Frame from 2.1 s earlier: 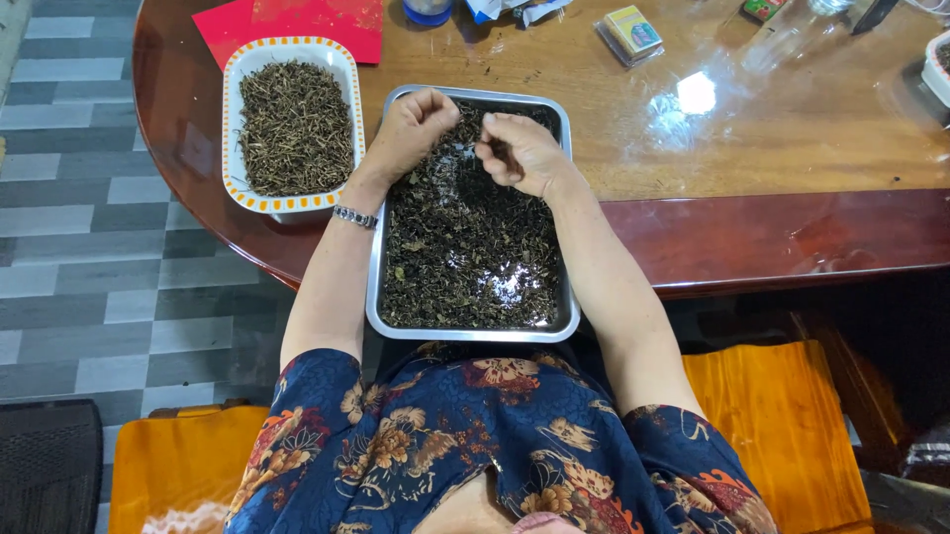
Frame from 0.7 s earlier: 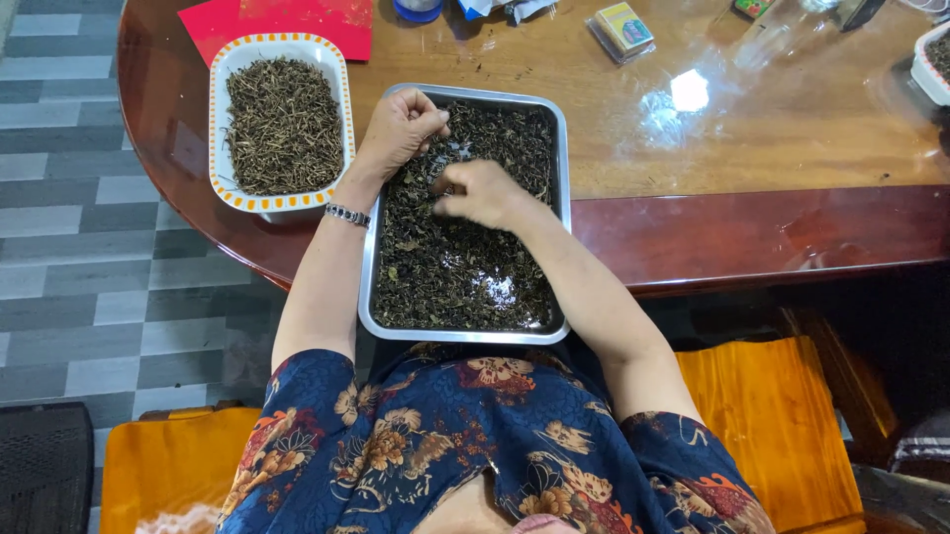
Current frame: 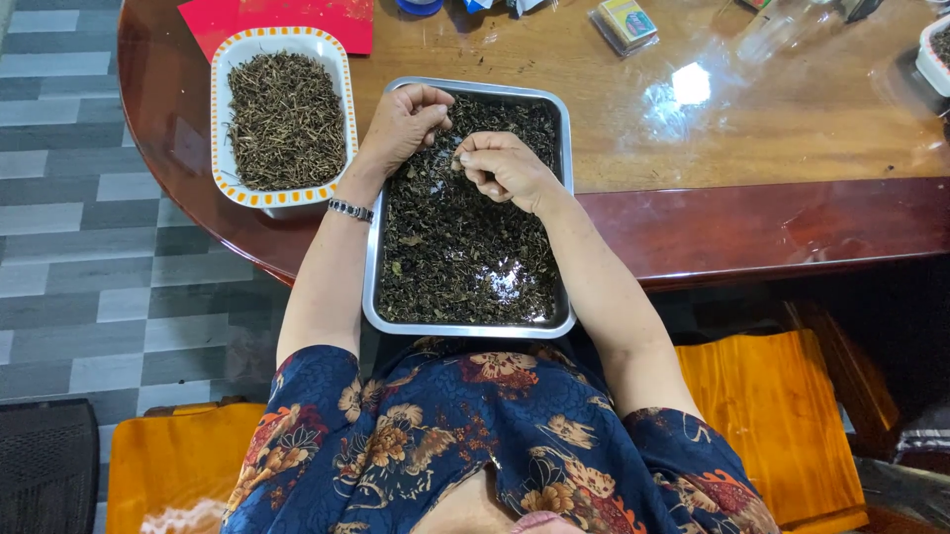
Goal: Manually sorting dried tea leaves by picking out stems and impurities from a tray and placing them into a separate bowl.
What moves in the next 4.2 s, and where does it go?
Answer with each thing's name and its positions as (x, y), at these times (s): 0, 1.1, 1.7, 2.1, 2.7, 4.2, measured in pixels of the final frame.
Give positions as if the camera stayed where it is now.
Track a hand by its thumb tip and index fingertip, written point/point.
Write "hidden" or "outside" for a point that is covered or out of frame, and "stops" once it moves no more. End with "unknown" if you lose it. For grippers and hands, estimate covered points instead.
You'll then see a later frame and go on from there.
left hand: (448, 110)/(453, 105) (442, 111)/(452, 108) (445, 105)/(453, 107) (457, 113)/(460, 117) (464, 124)/(465, 118) (465, 128)/(468, 126)
right hand: (461, 159)/(458, 165) (476, 158)/(472, 155) (450, 175)/(451, 180) (474, 132)/(471, 136) (480, 122)/(480, 131) (488, 131)/(484, 141)

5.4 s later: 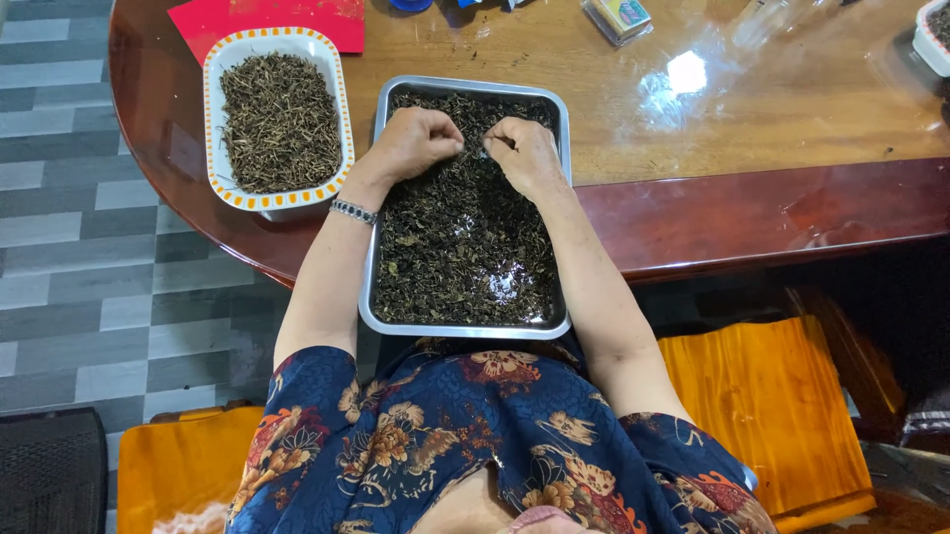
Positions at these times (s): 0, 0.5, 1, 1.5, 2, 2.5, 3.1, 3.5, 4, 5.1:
left hand: (461, 148)/(465, 139) (453, 107)/(439, 113) (455, 115)/(452, 117) (480, 144)/(477, 130) (426, 109)/(425, 100) (462, 126)/(466, 125) (468, 132)/(469, 131) (470, 172)/(472, 159) (461, 172)/(468, 153) (441, 98)/(432, 103)
right hand: (487, 141)/(483, 135) (473, 160)/(472, 154) (478, 138)/(480, 143) (476, 141)/(479, 143) (466, 173)/(462, 163) (474, 145)/(473, 153) (492, 127)/(489, 137) (517, 114)/(509, 123) (520, 113)/(511, 123) (456, 184)/(464, 187)

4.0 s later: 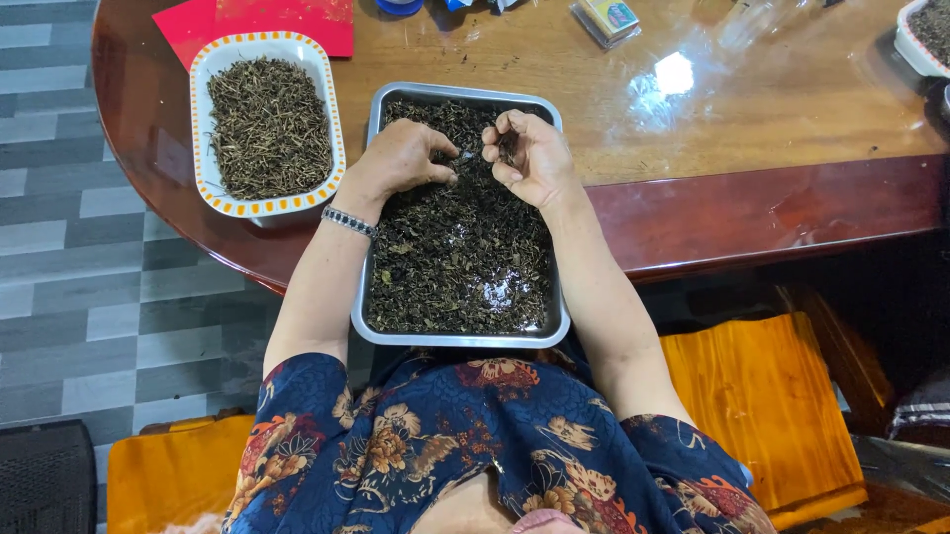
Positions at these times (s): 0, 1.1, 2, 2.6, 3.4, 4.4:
left hand: (453, 174)/(460, 155) (432, 101)/(423, 106) (444, 114)/(441, 110) (456, 192)/(458, 178) (461, 150)/(457, 152) (453, 119)/(440, 134)
right hand: (511, 116)/(502, 125) (448, 187)/(456, 190) (475, 145)/(472, 144) (479, 130)/(478, 149) (495, 140)/(489, 131) (470, 178)/(467, 171)

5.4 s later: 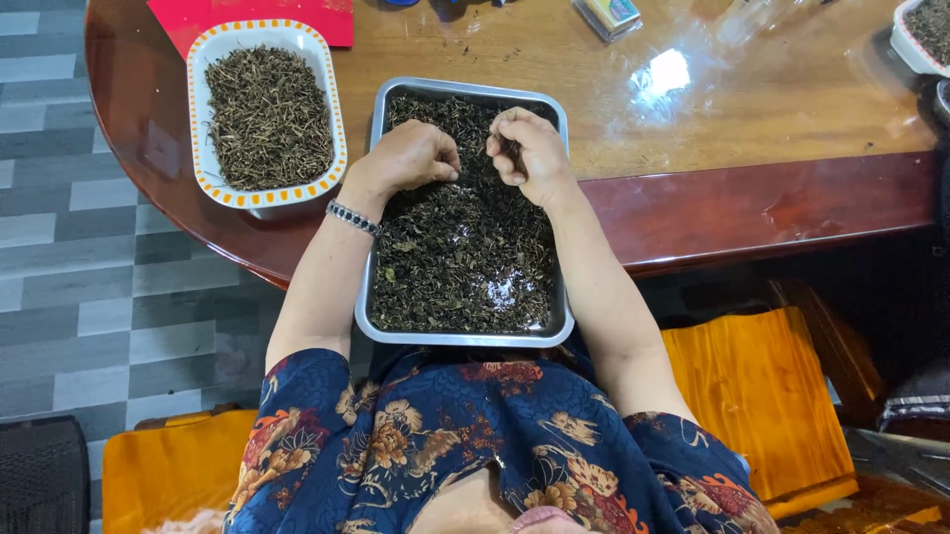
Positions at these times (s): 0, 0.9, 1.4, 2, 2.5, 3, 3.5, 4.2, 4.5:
left hand: (459, 177)/(460, 169) (439, 112)/(442, 106) (468, 133)/(473, 124) (452, 175)/(458, 161) (444, 143)/(449, 135) (464, 179)/(473, 169) (464, 162)/(468, 160) (464, 132)/(454, 143) (454, 159)/(459, 151)
right hand: (500, 124)/(496, 126) (493, 153)/(493, 154) (490, 123)/(494, 133) (498, 179)/(507, 162) (483, 158)/(476, 146) (481, 158)/(478, 151) (490, 153)/(479, 148) (488, 156)/(485, 154) (508, 128)/(503, 134)

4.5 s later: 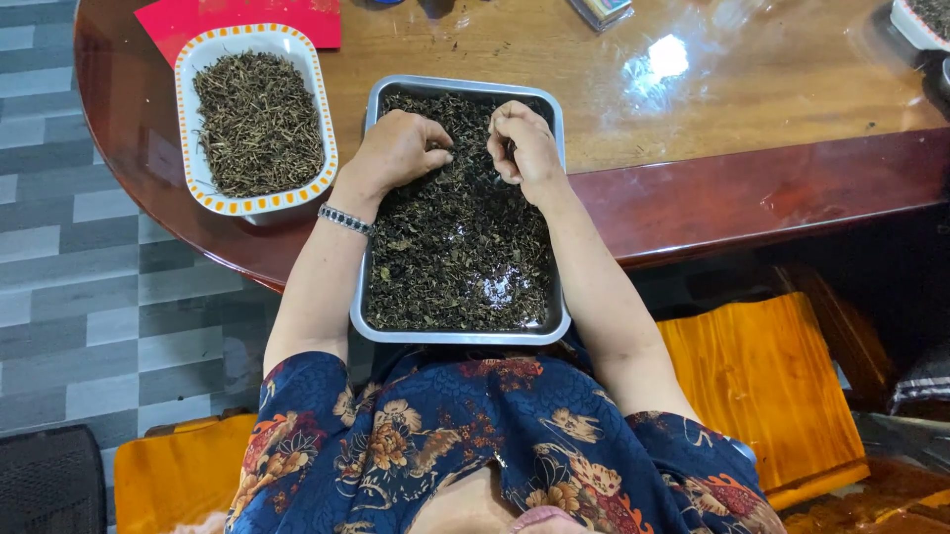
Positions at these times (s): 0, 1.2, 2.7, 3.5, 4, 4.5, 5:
left hand: (445, 155)/(450, 146) (456, 116)/(460, 127) (452, 121)/(440, 133) (372, 67)/(342, 20) (449, 118)/(456, 113) (462, 164)/(461, 154) (465, 135)/(462, 141)
right hand: (497, 121)/(492, 127) (504, 120)/(492, 124) outside/(305, 24) (463, 176)/(480, 180) (472, 167)/(472, 163) (475, 132)/(468, 136) (497, 107)/(488, 114)

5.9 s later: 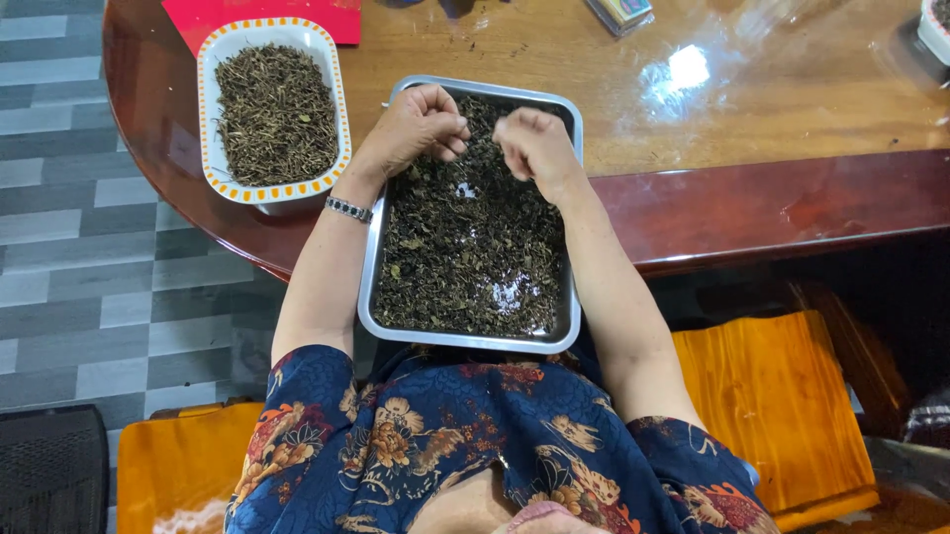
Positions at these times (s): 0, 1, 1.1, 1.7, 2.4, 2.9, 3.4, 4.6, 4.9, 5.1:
left hand: (467, 124)/(455, 121) (460, 135)/(464, 129) (460, 135)/(463, 133) (453, 142)/(448, 143) (448, 102)/(449, 108) (451, 124)/(463, 113) (457, 117)/(464, 116) (474, 152)/(479, 142) (472, 175)/(477, 164) (473, 168)/(476, 159)
right hand: (494, 130)/(504, 144) (490, 134)/(488, 135) (489, 139)/(489, 136) (496, 120)/(495, 131) (484, 149)/(490, 149) (500, 194)/(484, 189) (500, 136)/(506, 138) (512, 135)/(506, 130) (482, 172)/(480, 158) (482, 182)/(485, 164)

